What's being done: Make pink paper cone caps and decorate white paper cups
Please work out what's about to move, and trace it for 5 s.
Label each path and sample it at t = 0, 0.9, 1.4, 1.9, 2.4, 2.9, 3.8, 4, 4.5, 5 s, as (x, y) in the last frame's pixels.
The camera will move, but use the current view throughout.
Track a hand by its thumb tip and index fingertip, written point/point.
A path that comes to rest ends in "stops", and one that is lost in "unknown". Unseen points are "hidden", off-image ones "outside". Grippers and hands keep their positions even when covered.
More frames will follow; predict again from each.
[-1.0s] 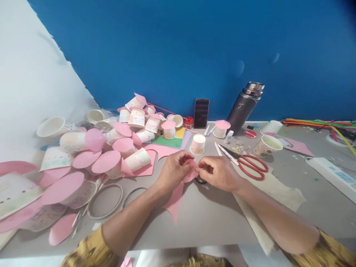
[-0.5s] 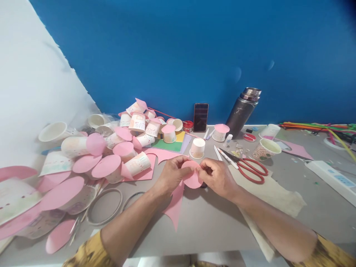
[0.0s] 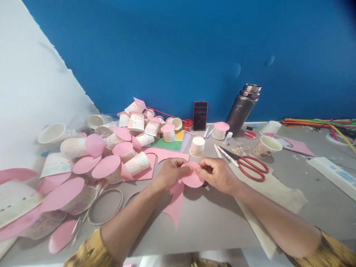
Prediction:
pink paper circle (cone cap): (192, 176) (193, 172) (192, 171) (189, 163) (189, 165) (191, 167) (193, 170) stops
small white glue bottle: (228, 138) (228, 138) (228, 138) (230, 135) (201, 160) (203, 162) stops
left hand: (193, 170)/(192, 173) (196, 164)/(192, 170) (195, 164)/(193, 170) (190, 158)/(189, 161) (189, 156)/(189, 158) (191, 159)/(192, 162) (191, 162)/(193, 163) (192, 162)/(194, 163) (192, 162)/(195, 163) (192, 163)/(195, 165)
right hand: (198, 170)/(205, 175) (197, 165)/(200, 166) (211, 159)/(216, 164) (228, 138)/(230, 138) (205, 165)/(203, 164) (207, 165)/(202, 161) (209, 161)/(203, 160) (210, 161)/(205, 161) (204, 160)/(208, 162) (209, 161)/(208, 166)

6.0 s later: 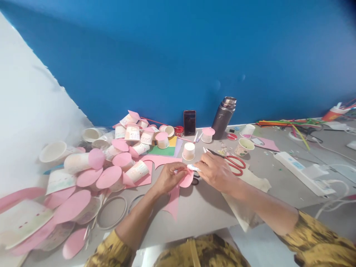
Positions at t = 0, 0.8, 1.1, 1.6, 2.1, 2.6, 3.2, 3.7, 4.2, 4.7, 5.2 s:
pink paper circle (cone cap): (186, 177) (188, 179) (188, 179) (188, 178) (190, 182) (191, 183) (190, 169) (186, 166) (184, 167) (182, 165) (185, 167)
small white glue bottle: (193, 168) (198, 169) (200, 167) (198, 164) (199, 165) (199, 167) (205, 160) (202, 162) (200, 163) (203, 160) (204, 159)
left hand: (187, 171)/(189, 174) (189, 168)/(190, 172) (189, 168)/(188, 173) (188, 169)/(187, 174) (191, 172)/(187, 178) (193, 172)/(188, 179) (185, 163)/(191, 166) (188, 167)/(189, 165) (187, 167)/(185, 168) (187, 164)/(188, 163) (191, 164)/(189, 169)
right hand: (201, 164)/(199, 169) (188, 174)/(190, 167) (192, 169)/(193, 172) (189, 169)/(195, 173) (192, 174)/(195, 177) (191, 174)/(196, 176) (193, 166)/(198, 168) (188, 164)/(191, 166) (189, 166)/(191, 169) (191, 162)/(195, 167) (192, 162)/(195, 166)

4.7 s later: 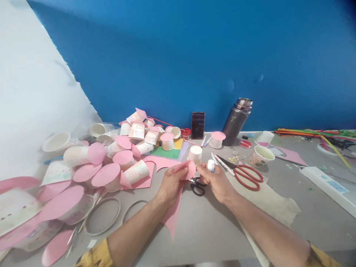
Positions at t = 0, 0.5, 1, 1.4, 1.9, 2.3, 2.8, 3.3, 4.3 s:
pink paper circle (cone cap): (186, 170) (189, 171) (190, 173) (191, 172) (187, 169) (187, 171) (184, 174) (188, 177) (190, 181)
small white glue bottle: (211, 165) (213, 164) (212, 165) (207, 169) (203, 167) (200, 172) (197, 170) stops
left hand: (192, 168)/(194, 167) (196, 169)/(193, 174) (196, 170)/(194, 175) (194, 170)/(194, 177) (192, 167)/(190, 175) (191, 168)/(190, 175) (190, 173)/(192, 170) (191, 175)/(194, 170) (182, 178)/(195, 172)
right hand: (197, 166)/(201, 173) (198, 167)/(201, 173) (198, 169)/(201, 175) (196, 174)/(200, 174) (205, 166)/(200, 171) (198, 171)/(198, 176) (200, 173)/(196, 168) (199, 173)/(194, 173) (203, 168)/(197, 171)

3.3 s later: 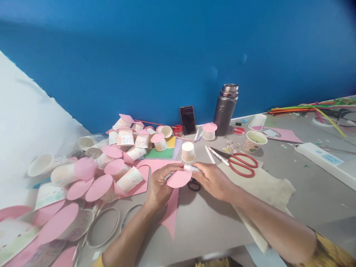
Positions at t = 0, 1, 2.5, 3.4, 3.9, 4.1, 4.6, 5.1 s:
pink paper circle (cone cap): (179, 178) (183, 181) (182, 180) (189, 192) (189, 192) stops
small white glue bottle: (190, 168) (191, 167) (199, 170) stops
left hand: (182, 175)/(184, 170) (175, 179)/(186, 171) unknown
right hand: (190, 172)/(186, 172) (194, 166)/(190, 168) (189, 176)/(197, 181) (187, 180)/(199, 183) (189, 179)/(200, 183) (190, 178)/(200, 181) (193, 180)/(202, 181) (191, 178)/(201, 181)

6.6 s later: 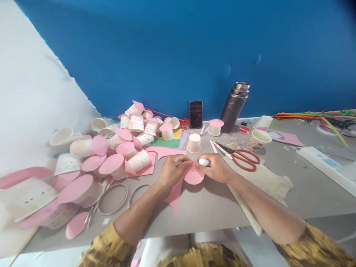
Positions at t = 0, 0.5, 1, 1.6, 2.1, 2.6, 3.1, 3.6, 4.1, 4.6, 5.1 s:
pink paper circle (cone cap): (194, 174) (191, 160) (191, 152) (193, 153) (192, 161) (190, 158) (192, 160) (190, 160) (187, 156) (179, 153) (176, 151)
small white glue bottle: (204, 162) (207, 161) (207, 166) (215, 149) (213, 154) (211, 155) (214, 145) stops
black-handled scissors: hidden (195, 171) (195, 171) (195, 171) (195, 171) (195, 171) (195, 171) (195, 171) (195, 171) (195, 171) (196, 163)
left hand: (191, 162)/(192, 167) (189, 154)/(189, 151) (188, 154)/(185, 156) (195, 158)/(193, 155) (192, 161)/(192, 159) (192, 159)/(194, 157) (194, 162)/(194, 158) (194, 160)/(194, 157) (189, 156)/(188, 155) (182, 150)/(179, 151) (177, 146)/(175, 146)
right hand: (195, 165)/(200, 169) (202, 157)/(200, 159) (200, 160)/(197, 159) (201, 151)/(206, 155) (201, 159)/(203, 163) (198, 161)/(197, 163) (209, 146)/(210, 148) (208, 153)/(211, 150) (229, 146)/(229, 149) (210, 164)/(210, 169) (198, 167)/(200, 168)

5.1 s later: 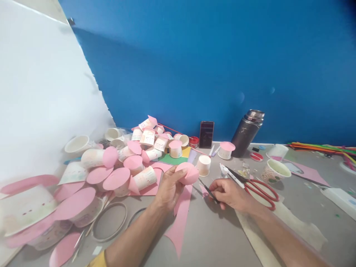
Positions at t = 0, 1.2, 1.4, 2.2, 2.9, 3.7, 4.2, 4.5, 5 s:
pink paper circle (cone cap): (187, 174) (190, 177) (190, 177) (190, 178) (190, 179) (194, 191) (193, 191) (194, 191) (186, 170)
black-handled scissors: (210, 193) (209, 183) (210, 184) (210, 185) (211, 185) (214, 191) (214, 190) (214, 191) (209, 192)
left hand: (189, 169)/(187, 168) (191, 173)/(186, 176) (192, 173)/(186, 176) (193, 174)/(187, 177) (193, 174)/(186, 178) (198, 188)/(195, 189) (197, 186)/(194, 187) (198, 186)/(195, 187) (186, 165)/(181, 172)
right hand: (209, 194)/(210, 195) (213, 199)/(214, 203) (213, 198)/(214, 202) (214, 198)/(214, 205) (213, 201)/(217, 206) (223, 204)/(220, 213) (220, 205)/(222, 212) (218, 206)/(223, 211) (207, 200)/(220, 202)

